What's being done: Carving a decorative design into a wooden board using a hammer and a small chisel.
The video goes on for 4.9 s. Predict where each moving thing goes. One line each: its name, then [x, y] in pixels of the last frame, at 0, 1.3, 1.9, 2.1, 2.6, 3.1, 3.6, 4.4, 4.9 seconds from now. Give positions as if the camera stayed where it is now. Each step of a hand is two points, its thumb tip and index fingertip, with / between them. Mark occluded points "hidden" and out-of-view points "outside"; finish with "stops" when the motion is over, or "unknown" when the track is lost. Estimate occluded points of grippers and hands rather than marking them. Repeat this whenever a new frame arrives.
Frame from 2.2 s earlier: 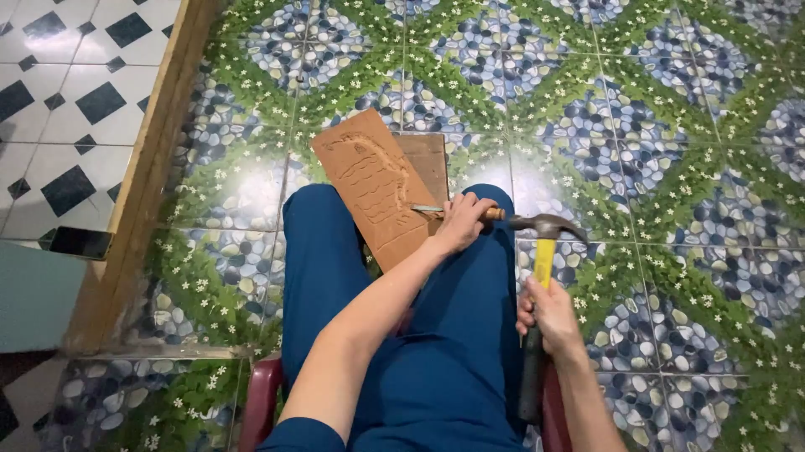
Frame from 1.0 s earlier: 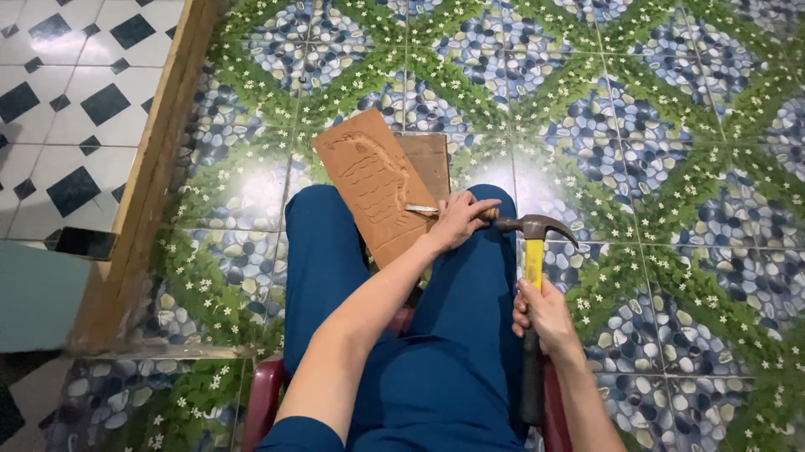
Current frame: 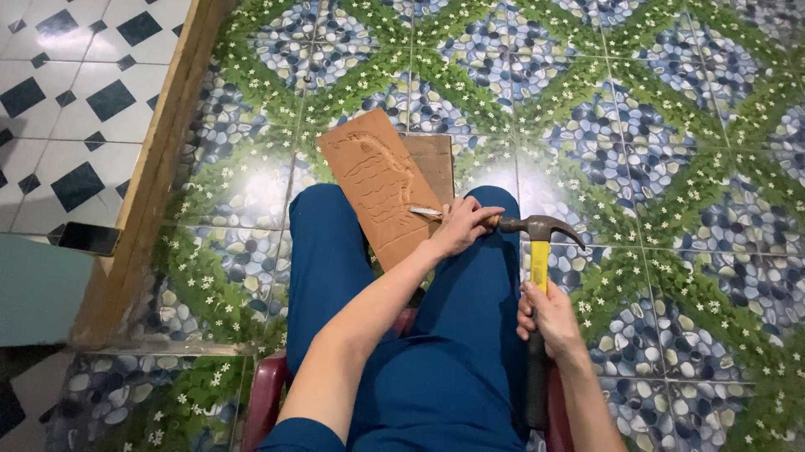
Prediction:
small wooden-handled chisel: [454, 217] [453, 213] [451, 216] [452, 217] [448, 214] [461, 216] [453, 213] [453, 213] [472, 217]
left hand: [491, 229]/[500, 210] [487, 227]/[496, 206] [480, 229]/[496, 209] [481, 231]/[498, 211] [477, 229]/[492, 211] [488, 229]/[505, 209] [480, 224]/[496, 206] [485, 226]/[495, 207] [505, 226]/[517, 202]
right hand: [526, 282]/[522, 287] [527, 283]/[524, 288] [523, 286]/[520, 291] [522, 285]/[519, 290] [519, 287]/[515, 293] [535, 284]/[533, 290] [519, 287]/[516, 292] [527, 284]/[525, 288] [544, 286]/[539, 291]

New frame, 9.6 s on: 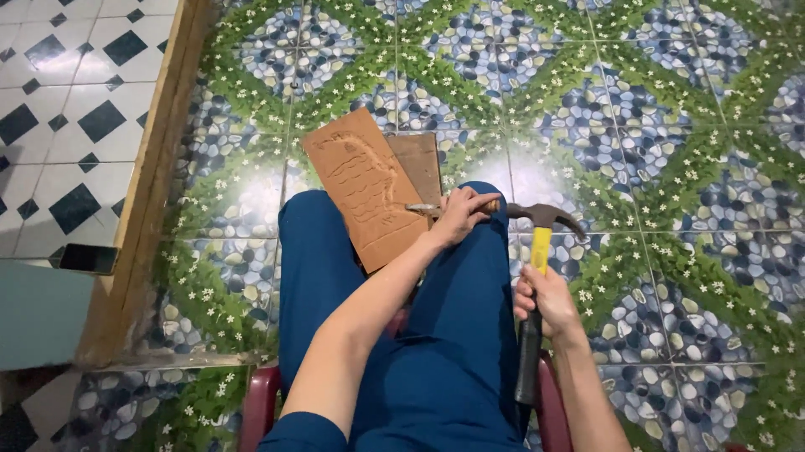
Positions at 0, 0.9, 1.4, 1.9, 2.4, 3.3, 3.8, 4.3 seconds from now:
claw hammer with yellow and black handle: [537, 272] [559, 279] [561, 287] [550, 283] [558, 285] [556, 282] [548, 283] [558, 282]
small wooden-handled chisel: [453, 206] [469, 213] [467, 219] [459, 215] [466, 220] [458, 216] stops
left hand: [490, 215]/[499, 194] [505, 224]/[517, 202] [501, 231]/[514, 210] [494, 227]/[506, 207] [502, 236]/[510, 210] [496, 228]/[497, 212] stops
right hand: [524, 266]/[522, 271] [547, 274]/[543, 278] [550, 281]/[546, 286] [538, 276]/[536, 283] [544, 280]/[541, 285] [545, 279]/[542, 284] [536, 279]/[533, 284] [545, 277]/[543, 283]

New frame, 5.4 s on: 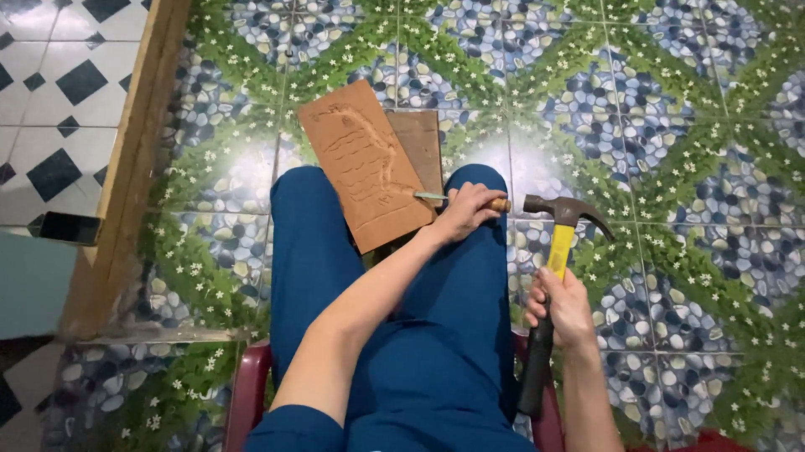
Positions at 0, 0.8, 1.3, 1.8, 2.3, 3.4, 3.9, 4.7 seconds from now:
claw hammer with yellow and black handle: [555, 274] [556, 271] [550, 272] [551, 273] [552, 273] [538, 268] [553, 272] [549, 269]
right hand: [541, 267]/[538, 274] [543, 265]/[541, 270] [536, 267]/[533, 273] [538, 268]/[535, 274] [538, 268]/[534, 274] [525, 263]/[524, 269] [539, 266]/[535, 273] [535, 263]/[533, 268]

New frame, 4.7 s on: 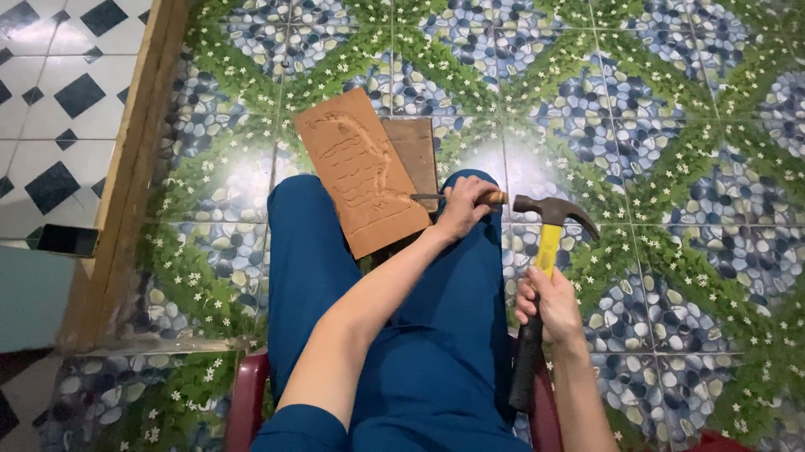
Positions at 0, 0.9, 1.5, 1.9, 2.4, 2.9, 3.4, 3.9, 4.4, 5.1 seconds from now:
claw hammer with yellow and black handle: [543, 272] [534, 269] [541, 273] [554, 276] [553, 273] [555, 278] [553, 276] [549, 276] [526, 268] [439, 223]
small wooden-handled chisel: [458, 197] [455, 195] [459, 194] [464, 202] [459, 200] [464, 205] [463, 205] [456, 195] [421, 234] [359, 195]
left hand: [493, 207]/[500, 189] [494, 207]/[498, 188] [489, 204]/[500, 186] [497, 213]/[506, 195] [493, 212]/[501, 192] [496, 216]/[507, 198] [500, 216]/[507, 196] [490, 199]/[490, 175] [438, 236]/[431, 217] [366, 191]/[334, 176]
right hand: [530, 266]/[528, 271] [521, 263]/[522, 271] [528, 269]/[525, 275] [541, 271]/[537, 276] [539, 267]/[535, 273] [542, 273]/[540, 279] [539, 271]/[537, 278] [533, 271]/[529, 278] [513, 266]/[515, 273] [426, 217]/[428, 214]

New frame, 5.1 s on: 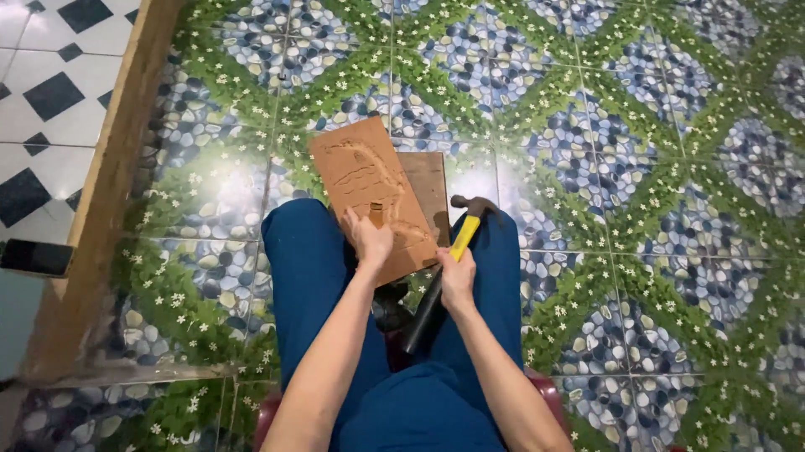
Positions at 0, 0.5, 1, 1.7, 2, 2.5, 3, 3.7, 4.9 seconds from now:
claw hammer with yellow and black handle: [454, 259] [454, 241] [500, 244] [545, 286] [550, 277] [557, 264] [558, 259] [557, 251] [571, 293]
small wooden-handled chisel: [376, 230] [393, 234] [398, 234] [470, 206] [471, 204] [474, 203] [471, 203] [471, 206] [485, 227]
left hand: [385, 226]/[352, 209] [401, 236]/[382, 219] [411, 228]/[392, 203] [510, 203]/[499, 199] [510, 201]/[498, 195] [503, 200]/[502, 191] [505, 206]/[500, 193] [495, 212]/[494, 195] [502, 234]/[514, 216]
right hand: [441, 253]/[443, 249] [438, 233]/[442, 232] [481, 233]/[483, 235] [539, 274]/[531, 276] [544, 266]/[536, 267] [552, 254]/[543, 254] [551, 247]/[543, 251] [549, 239]/[542, 243] [564, 281]/[556, 286]

